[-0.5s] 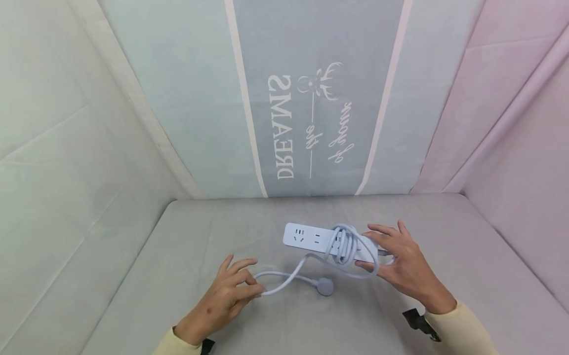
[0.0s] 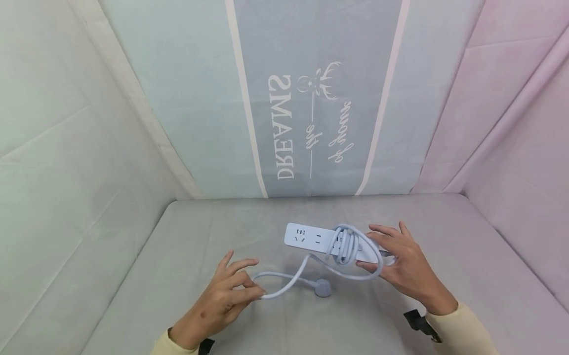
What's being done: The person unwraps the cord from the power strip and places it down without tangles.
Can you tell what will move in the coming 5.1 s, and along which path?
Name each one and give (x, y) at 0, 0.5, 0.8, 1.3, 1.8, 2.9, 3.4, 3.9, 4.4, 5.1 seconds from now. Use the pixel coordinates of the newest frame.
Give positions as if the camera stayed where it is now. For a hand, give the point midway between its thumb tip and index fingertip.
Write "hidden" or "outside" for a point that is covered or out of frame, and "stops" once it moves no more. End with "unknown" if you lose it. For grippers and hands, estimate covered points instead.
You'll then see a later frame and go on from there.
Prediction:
left hand: (265, 302) (263, 299) (259, 288) (256, 279) (254, 276) (243, 227) (240, 225) (238, 224) (238, 223) (241, 229)

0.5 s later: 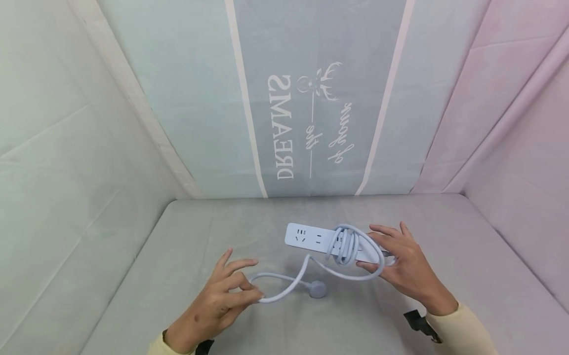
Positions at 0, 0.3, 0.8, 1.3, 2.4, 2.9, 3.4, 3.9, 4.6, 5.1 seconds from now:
left hand: (262, 302) (258, 292) (255, 283) (253, 280) (242, 230) (239, 227) (237, 226) (237, 225) (241, 230) (241, 235)

